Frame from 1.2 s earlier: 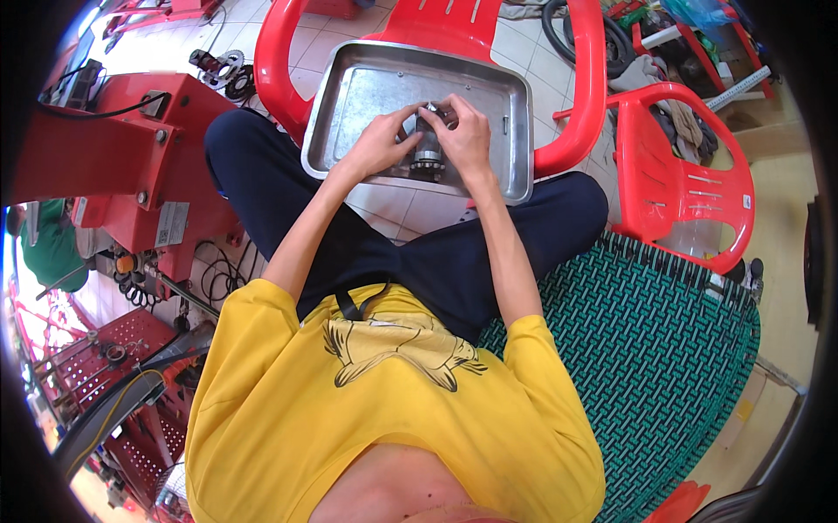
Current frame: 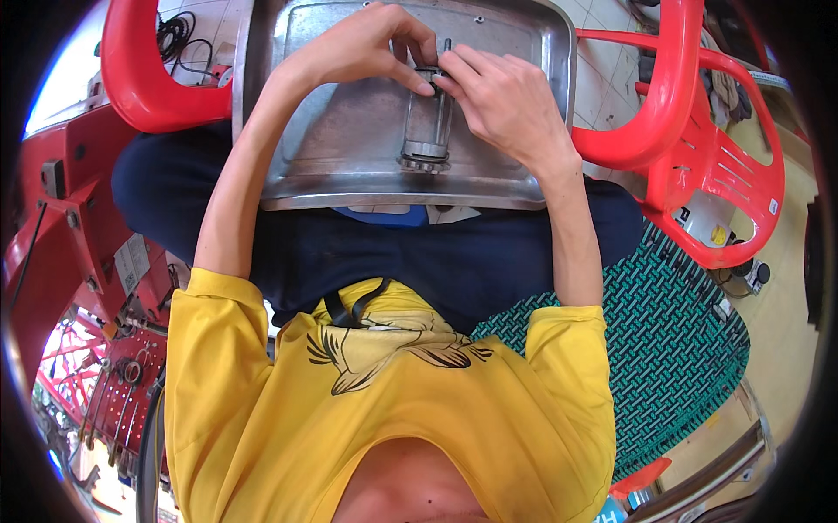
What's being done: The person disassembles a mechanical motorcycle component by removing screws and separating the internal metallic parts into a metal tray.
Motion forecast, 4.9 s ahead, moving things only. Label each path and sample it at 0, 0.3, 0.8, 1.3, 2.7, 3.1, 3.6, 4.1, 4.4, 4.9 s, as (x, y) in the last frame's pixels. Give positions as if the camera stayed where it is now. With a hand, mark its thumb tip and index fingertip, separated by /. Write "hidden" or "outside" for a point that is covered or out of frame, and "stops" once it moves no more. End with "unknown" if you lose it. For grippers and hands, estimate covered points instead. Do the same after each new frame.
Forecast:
cylindrical metal housing with gear end: (427, 120) (431, 123) (430, 122) (430, 122) (443, 111) stops
small silver screw: (445, 72) (450, 75) (449, 75) (449, 74) (460, 67) stops
left hand: (426, 91)/(420, 67) (430, 89)/(428, 68) (425, 88)/(424, 66) (430, 90)/(426, 63) (446, 77)/(425, 59) (446, 76)/(425, 58) (451, 81)/(431, 58) (452, 78)/(436, 54) (452, 78)/(437, 54) (451, 77)/(429, 57)
right hand: (436, 83)/(447, 66) (441, 80)/(458, 70) (436, 83)/(457, 68) (441, 86)/(455, 71) (464, 65)/(474, 68) (461, 66)/(474, 71) (463, 64)/(470, 65) (465, 60)/(471, 71) (468, 60)/(469, 62) (466, 61)/(466, 57)

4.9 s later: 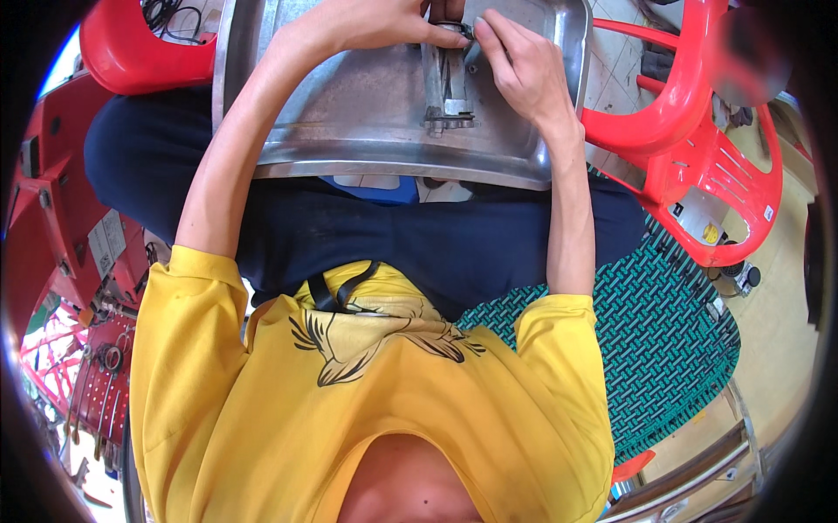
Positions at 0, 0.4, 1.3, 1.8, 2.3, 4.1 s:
cylindrical metal housing with gear end: (449, 78) (447, 78) (457, 32) (441, 11) outside (418, 2)
small silver screw: (470, 33) (480, 36) (509, 47) (483, 23) hidden (459, 4)
left hand: (459, 42)/(436, 21) (457, 41)/(438, 18) (457, 73)/(478, 19) (457, 40)/outside (420, 6)/outside (433, 48)/(429, 4)
right hand: (477, 27)/(475, 25) (466, 26)/(476, 34) (480, 50)/(498, 39) (492, 12)/(492, 1) (472, 13)/outside (453, 11)/(461, 3)

